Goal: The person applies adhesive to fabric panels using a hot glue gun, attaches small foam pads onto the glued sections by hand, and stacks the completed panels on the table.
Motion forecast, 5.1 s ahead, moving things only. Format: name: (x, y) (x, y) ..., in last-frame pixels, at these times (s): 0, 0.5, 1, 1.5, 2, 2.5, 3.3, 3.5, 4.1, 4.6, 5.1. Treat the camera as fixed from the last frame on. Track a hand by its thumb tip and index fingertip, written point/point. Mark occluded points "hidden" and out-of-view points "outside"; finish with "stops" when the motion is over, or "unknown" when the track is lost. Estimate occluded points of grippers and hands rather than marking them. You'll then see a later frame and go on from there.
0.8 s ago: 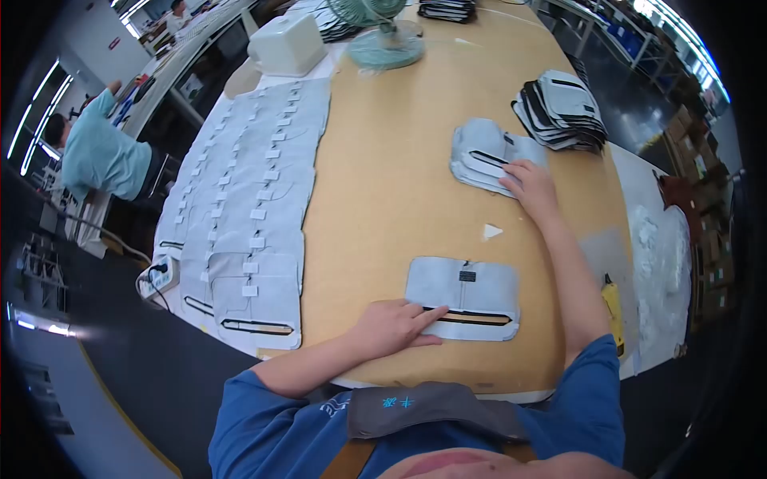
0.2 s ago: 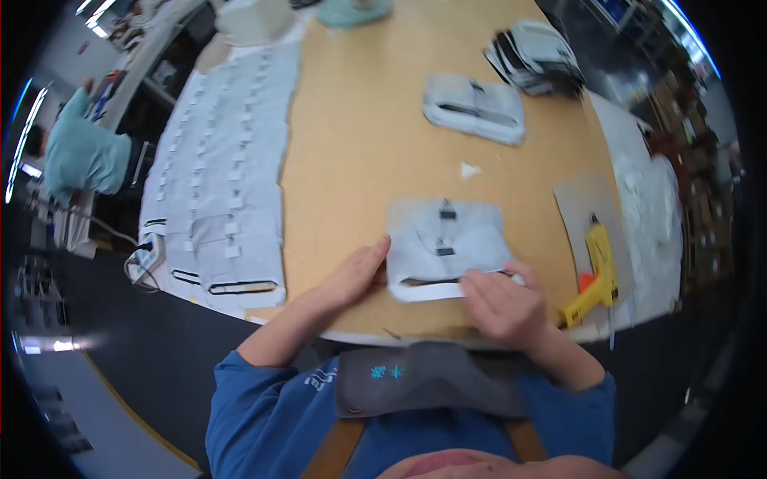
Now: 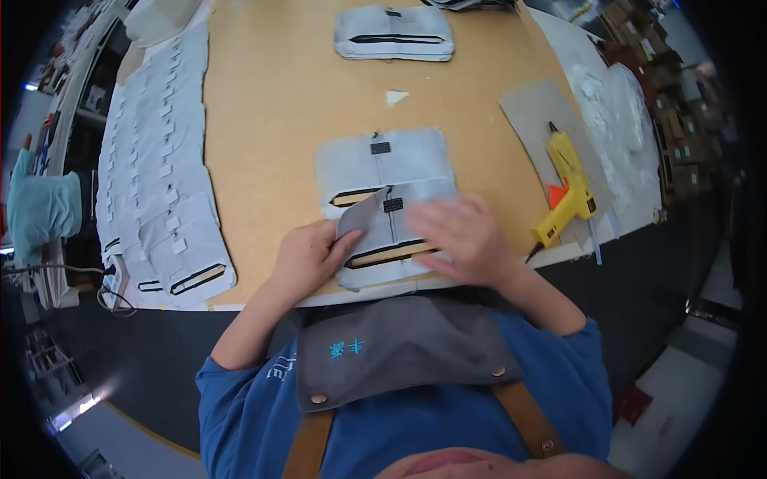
light gray fabric panel with zipper slot: (395, 234) (391, 211) (390, 201) (395, 175) stops
light gray fabric panel with zipper slot: (393, 31) (393, 31) (393, 31) (386, 29) outside (401, 245) (396, 211) stops
yellow hot glue gun: (572, 186) (572, 186) (572, 186) (572, 186) (572, 186) (572, 186) (572, 186) (572, 186) (571, 187) (587, 186) (595, 197)
left hand: (356, 236)/(346, 242) (333, 203)/(318, 213) (334, 194)/(314, 195) (290, 189)/(302, 173) (276, 171)/(301, 201) (353, 242)/(349, 253) (344, 198)/(324, 205) (339, 201)/(319, 205) (320, 234)/(340, 220) (321, 231)/(326, 239) (347, 218)/(345, 197)
right hand: (420, 261)/(419, 231) (440, 177)/(450, 174) (442, 154)/(450, 144) (393, 50)/(396, 37) outside (428, 283)/(420, 261) (431, 173)/(440, 170) (425, 178)/(432, 168) (554, 207)/(573, 225) (570, 209)/(579, 201) (581, 245)/(572, 193)

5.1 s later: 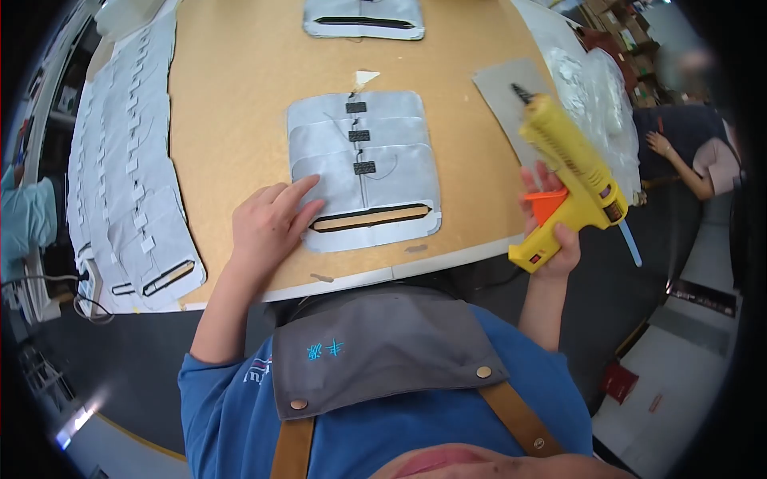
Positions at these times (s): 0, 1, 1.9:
yellow hot glue gun: (579, 176) (569, 154) (640, 302)
right hand: (567, 224)/(555, 171) (575, 185)/(551, 159) unknown

